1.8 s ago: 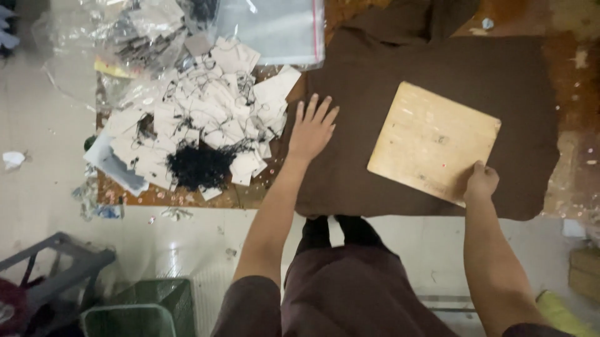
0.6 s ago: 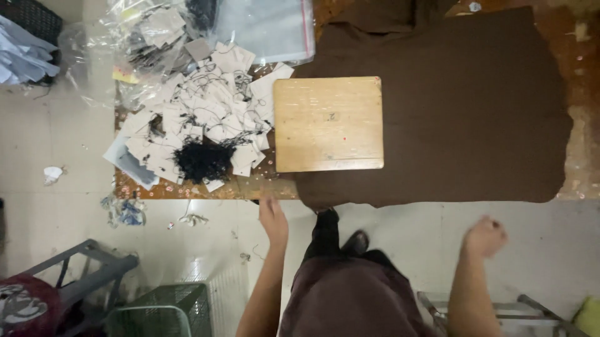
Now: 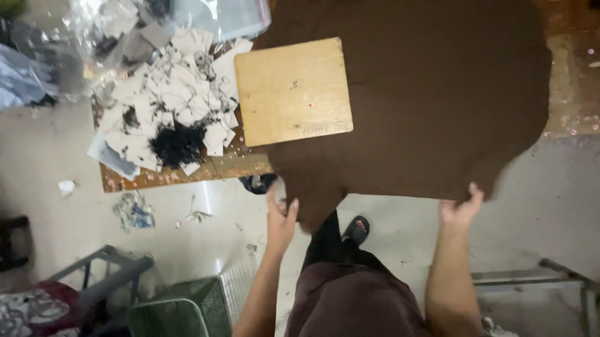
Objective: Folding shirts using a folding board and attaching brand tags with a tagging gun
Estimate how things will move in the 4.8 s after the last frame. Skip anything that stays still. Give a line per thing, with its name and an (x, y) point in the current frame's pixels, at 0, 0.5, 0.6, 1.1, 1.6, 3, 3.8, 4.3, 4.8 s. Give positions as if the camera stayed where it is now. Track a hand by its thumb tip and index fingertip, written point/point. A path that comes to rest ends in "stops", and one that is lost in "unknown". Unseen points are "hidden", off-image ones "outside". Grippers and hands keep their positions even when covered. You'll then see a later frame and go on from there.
brown shirt: (408, 98) (408, 64) (409, 65) (409, 45) (408, 46) (408, 74) (403, 90) (404, 77) (404, 88)
left hand: (294, 196)/(278, 183) (261, 121)/(250, 111) (272, 152)/(258, 148) (294, 91)/(286, 101) (313, 107)/(306, 92) outside (299, 83)/(296, 84) (322, 83)/(332, 76) (297, 98)/(287, 80)
right hand: (472, 178)/(470, 169) (447, 105)/(468, 98) (483, 101)/(509, 104) (330, 115)/(335, 96) outside outside outside (368, 67)/(378, 48) (330, 57)/(329, 30)

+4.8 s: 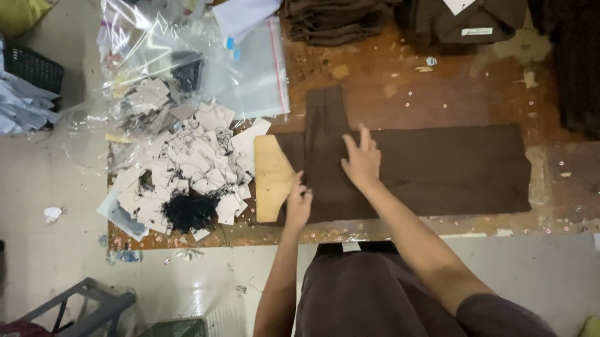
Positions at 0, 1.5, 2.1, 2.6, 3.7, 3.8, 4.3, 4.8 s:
wooden folding board: (274, 178) (274, 178) (274, 178) (274, 178) (386, 219) (379, 217) (381, 204) (453, 189)
brown shirt: (403, 173) (359, 171) (355, 173) (317, 179) (331, 178) (326, 171) (327, 170) (328, 164)
left hand: (310, 190)/(302, 171) (453, 202)/(443, 204) (469, 216)/(443, 199) (282, 216)/(284, 221) (343, 239)/(337, 232) (339, 233)/(327, 229) (336, 223)/(329, 226) (330, 213)/(321, 221)
right hand: (344, 160)/(345, 137) (452, 139)/(449, 135) (454, 174)/(447, 174) (265, 175)/(257, 173) (369, 170)/(363, 167) (380, 163)/(376, 158) (403, 174)/(403, 171) (504, 193)/(500, 196)

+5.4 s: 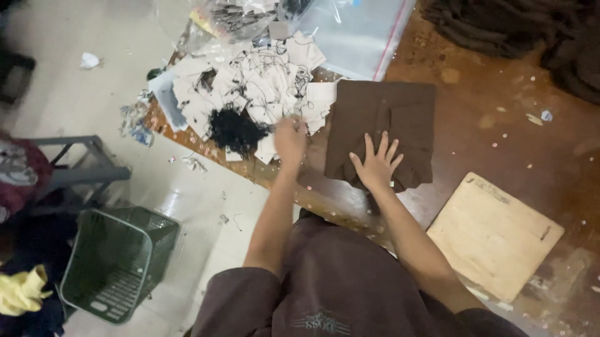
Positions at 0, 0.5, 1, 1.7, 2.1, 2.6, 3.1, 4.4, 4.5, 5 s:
black tag string: hidden (276, 78) (265, 89) (277, 105) (337, 113) (399, 118) (373, 132) (443, 181) (438, 182) (409, 197)
white brand tag: hidden hidden hidden hidden (316, 83) (320, 82) (338, 111) (437, 177) (431, 177) (445, 221)
left hand: (303, 123)/(300, 121) (284, 74)/(284, 77) (268, 85)/(268, 88) (282, 99)/(283, 101) (340, 95)/(339, 97) (326, 90)/(322, 77) (336, 104)/(333, 102) (432, 191)/(435, 190) (432, 197)/(434, 197) (375, 181)/(375, 175)
right hand: (354, 156)/(369, 138) (349, 145)/(365, 126) (353, 145)/(366, 130) (327, 114)/(325, 117) (345, 116)/(340, 119) (407, 130)/(402, 137) (371, 130)/(370, 145) (447, 180)/(440, 175) (443, 182)/(435, 180) (405, 193)/(404, 197)

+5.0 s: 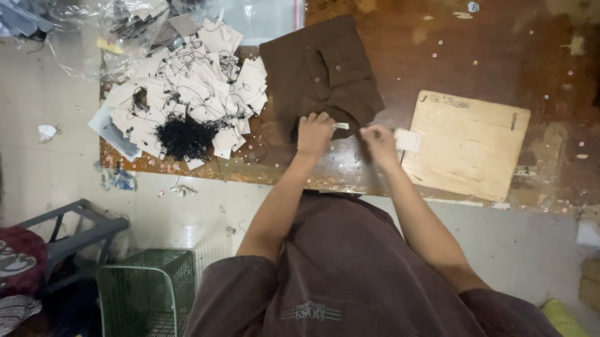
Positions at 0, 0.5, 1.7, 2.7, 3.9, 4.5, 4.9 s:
brown shirt: (321, 79) (321, 79) (321, 79) (321, 79) (325, 82) outside outside
black tag string: (367, 132) (338, 129) (342, 130) (336, 134) hidden hidden hidden
white brand tag: (407, 140) (367, 151) (345, 147) (338, 147) (322, 98) outside outside
left hand: (332, 131)/(330, 125) (332, 129)/(338, 128) (339, 125)/(341, 105) (339, 126)/(336, 108) (328, 100)/(296, 102) outside outside
right hand: (361, 129)/(364, 134) (337, 132)/(337, 131) (346, 131)/(343, 130) (340, 129)/(338, 124) (360, 81)/(369, 81) outside outside

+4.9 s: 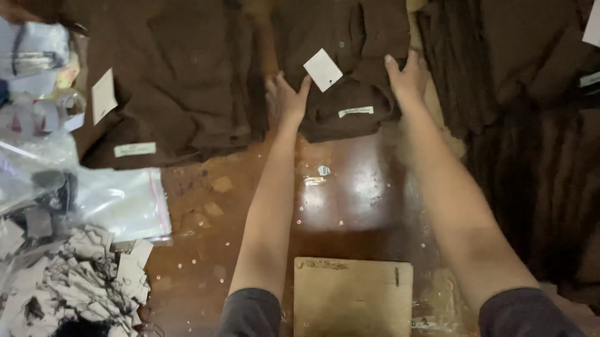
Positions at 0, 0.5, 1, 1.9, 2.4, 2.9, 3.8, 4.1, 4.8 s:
brown shirt: (345, 70) (340, 205) outside outside outside (443, 206) (364, 188) (364, 108) (364, 4)
white brand tag: (322, 69) (321, 219) outside outside outside (415, 232) (324, 218) (333, 127) outside
small stack of folded brown shirts: (345, 126) (336, 265) outside outside outside hidden hidden hidden hidden
tall stack of folded brown shirts: (534, 192) (534, 192) (534, 192) (534, 192) (556, 279) (388, 285) (336, 281) (342, 214) (338, 108)
left hand: (306, 75)/(280, 73) (312, 230)/(293, 204) outside/(460, 335) outside outside/(598, 195) (390, 308)/(338, 229) (301, 265)/(267, 200) (298, 173)/(259, 116) (280, 8)/outside
right hand: (390, 55)/(403, 50) (368, 215)/(387, 199) outside outside outside (449, 238)/(449, 211) (368, 266)/(350, 265) (366, 194)/(348, 191) (376, 108)/(361, 112)

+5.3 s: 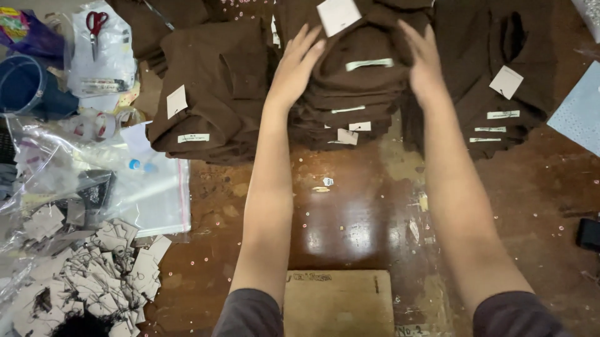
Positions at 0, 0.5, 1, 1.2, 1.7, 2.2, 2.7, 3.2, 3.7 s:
brown shirt: (356, 42) (342, 46) (330, 55) (330, 55) hidden hidden hidden hidden hidden
white brand tag: (338, 15) (308, 34) (308, 34) (308, 34) hidden hidden hidden hidden hidden
small stack of folded brown shirts: (352, 95) (342, 102) (336, 119) hidden hidden hidden hidden hidden hidden
left hand: (318, 46)/(316, 24) (291, 65)/(295, 51) (301, 187)/(295, 169) (298, 310)/(290, 293) outside outside outside outside outside
right hand: (410, 51)/(400, 24) (402, 45)/(396, 30) (374, 198)/(385, 182) (306, 320)/(304, 304) outside outside outside outside outside

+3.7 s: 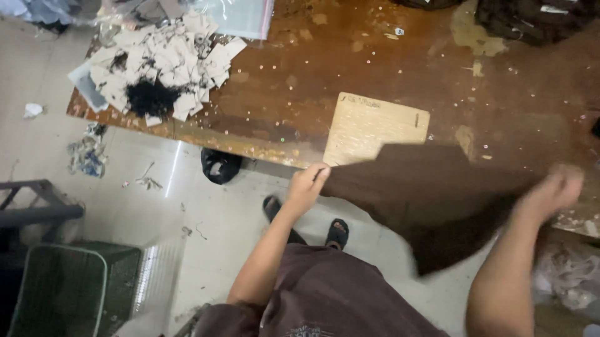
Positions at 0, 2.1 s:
wooden folding board: (377, 134) (502, 109)
second brown shirt: (436, 201) (336, 88)
left hand: (324, 171)/(327, 173) (285, 113)/(284, 102)
right hand: (551, 171)/(548, 170) (494, 155)/(502, 155)

